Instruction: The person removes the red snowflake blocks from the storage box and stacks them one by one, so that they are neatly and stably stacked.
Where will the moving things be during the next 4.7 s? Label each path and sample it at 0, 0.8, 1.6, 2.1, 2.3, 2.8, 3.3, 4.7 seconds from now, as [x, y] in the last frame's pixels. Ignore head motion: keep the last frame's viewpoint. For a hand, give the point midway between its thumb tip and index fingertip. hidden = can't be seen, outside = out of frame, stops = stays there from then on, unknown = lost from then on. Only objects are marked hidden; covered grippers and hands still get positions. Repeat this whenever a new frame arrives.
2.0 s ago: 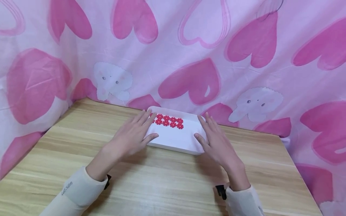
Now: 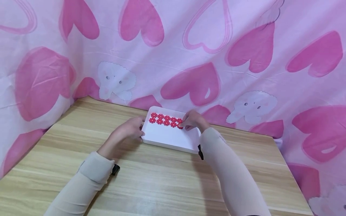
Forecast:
red snowflake block: [181, 126] [181, 126] [193, 121] [212, 122] [219, 127] [225, 139] [224, 141] hidden
right hand: [182, 126] [183, 126] [195, 120] [215, 123] [222, 128] [228, 140] [225, 137] [192, 118]

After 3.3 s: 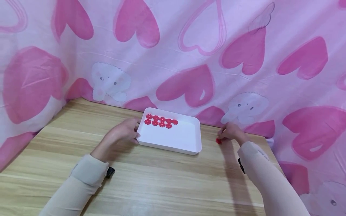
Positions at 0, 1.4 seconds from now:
right hand: [220, 138] [187, 118]

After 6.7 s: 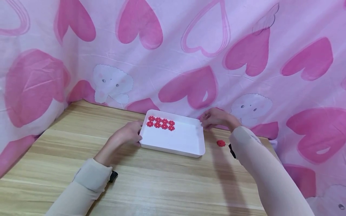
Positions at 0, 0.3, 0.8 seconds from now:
right hand: [202, 124] [193, 122] [184, 122]

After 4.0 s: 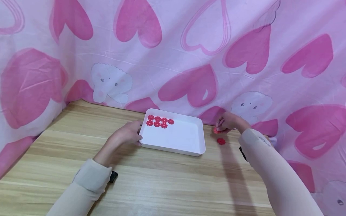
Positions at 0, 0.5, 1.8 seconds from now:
red snowflake block: [216, 131] [220, 140] [221, 140]
right hand: [218, 131] [224, 140] [206, 121]

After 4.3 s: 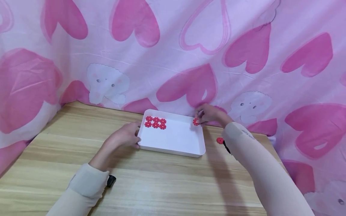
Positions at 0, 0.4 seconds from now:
red snowflake block: [196, 122] [210, 128]
right hand: [197, 122] [210, 127]

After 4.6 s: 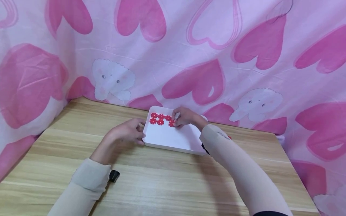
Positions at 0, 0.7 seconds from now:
red snowflake block: [172, 124] [194, 119]
right hand: [174, 124] [195, 119]

